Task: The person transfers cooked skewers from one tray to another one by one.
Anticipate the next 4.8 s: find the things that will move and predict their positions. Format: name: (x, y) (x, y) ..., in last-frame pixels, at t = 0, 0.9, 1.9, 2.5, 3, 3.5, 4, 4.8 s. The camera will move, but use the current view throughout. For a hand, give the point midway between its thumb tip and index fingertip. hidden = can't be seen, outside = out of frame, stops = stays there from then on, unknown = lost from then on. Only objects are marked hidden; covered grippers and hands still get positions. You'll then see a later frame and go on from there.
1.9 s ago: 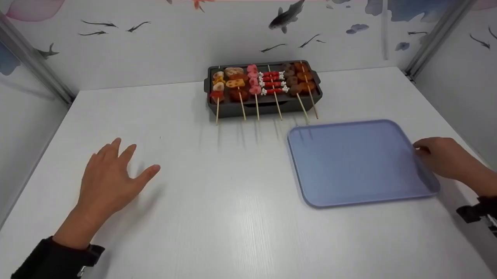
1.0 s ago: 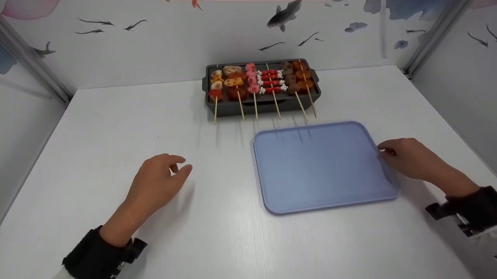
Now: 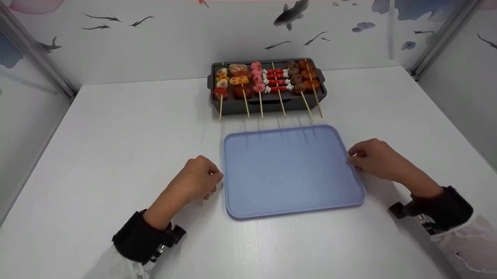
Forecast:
blue plastic tray: (292, 170) (281, 173) stops
skewer of three brown-orange discs: (310, 77) (310, 77) (309, 75) (317, 69) (332, 88) (337, 140) (330, 156) (327, 156)
left hand: (226, 180) (216, 184) stops
right hand: (350, 160) (341, 146) (315, 101) (323, 103) (337, 132) (350, 186) (344, 201) (346, 195)

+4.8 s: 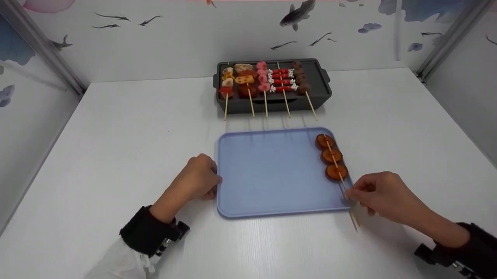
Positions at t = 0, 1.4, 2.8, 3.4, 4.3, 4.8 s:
brown meatball skewer: (301, 79) (300, 80) (319, 109) (315, 154) (316, 160) (316, 160)
right hand: (350, 195) (307, 102) (334, 157) (333, 196) (339, 212) (333, 171)

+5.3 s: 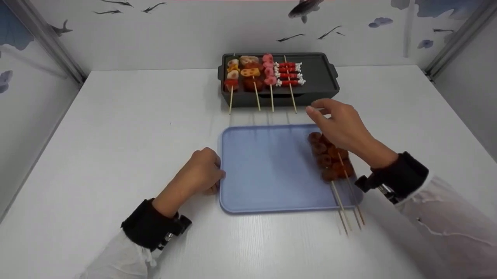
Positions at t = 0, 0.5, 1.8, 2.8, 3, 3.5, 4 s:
red and white sausage skewer: (289, 74) (289, 74) (306, 73) (305, 155) (302, 159) stops
right hand: (311, 110) (298, 99) (312, 120) (318, 203) (316, 207) stops

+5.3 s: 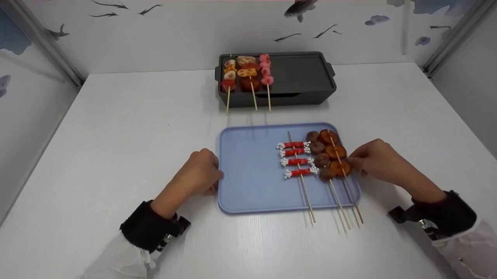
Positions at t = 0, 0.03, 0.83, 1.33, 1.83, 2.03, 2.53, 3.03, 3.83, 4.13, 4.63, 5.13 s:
pink ball skewer: (266, 70) (266, 70) (266, 70) (266, 70) (266, 70) (266, 70) (270, 68) (279, 57) (285, 58) (285, 80) (279, 139) (274, 154)
left hand: (223, 179) (223, 180) (228, 152) (271, 83) (286, 79) (289, 84) (280, 89) (292, 90) (302, 109) (302, 140) (298, 194) (292, 207)

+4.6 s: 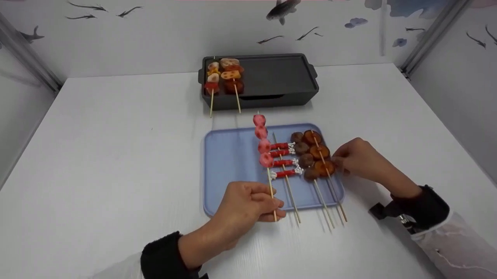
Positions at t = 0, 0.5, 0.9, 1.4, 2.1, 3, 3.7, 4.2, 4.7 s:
pink ball skewer: (263, 141) (259, 156) (260, 159) stops
lotus root and mixed slice skewer: (231, 74) (231, 74) (231, 74) (231, 74) (231, 74) (231, 74) (231, 74) (231, 74) (229, 65)
left hand: (282, 196) (277, 208) (277, 209) (281, 218) (279, 222) (243, 121) (242, 92) (244, 98) (242, 97)

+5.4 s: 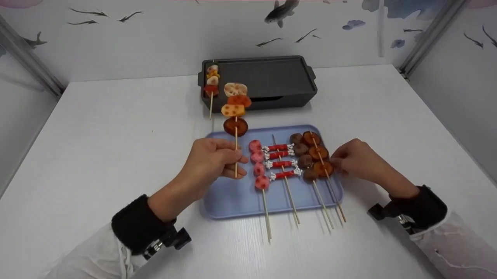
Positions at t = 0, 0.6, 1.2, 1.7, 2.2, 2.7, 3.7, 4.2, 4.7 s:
lotus root and mixed slice skewer: (235, 109) (234, 157) (237, 163) stops
mixed vegetable chunk skewer: (212, 79) (212, 79) (212, 79) (212, 79) (212, 79) (212, 79) (213, 80) (210, 73) (206, 87)
left hand: (246, 152) (251, 200) (255, 205) (258, 215) (250, 220) (222, 179) (214, 100) (217, 102) (217, 125)

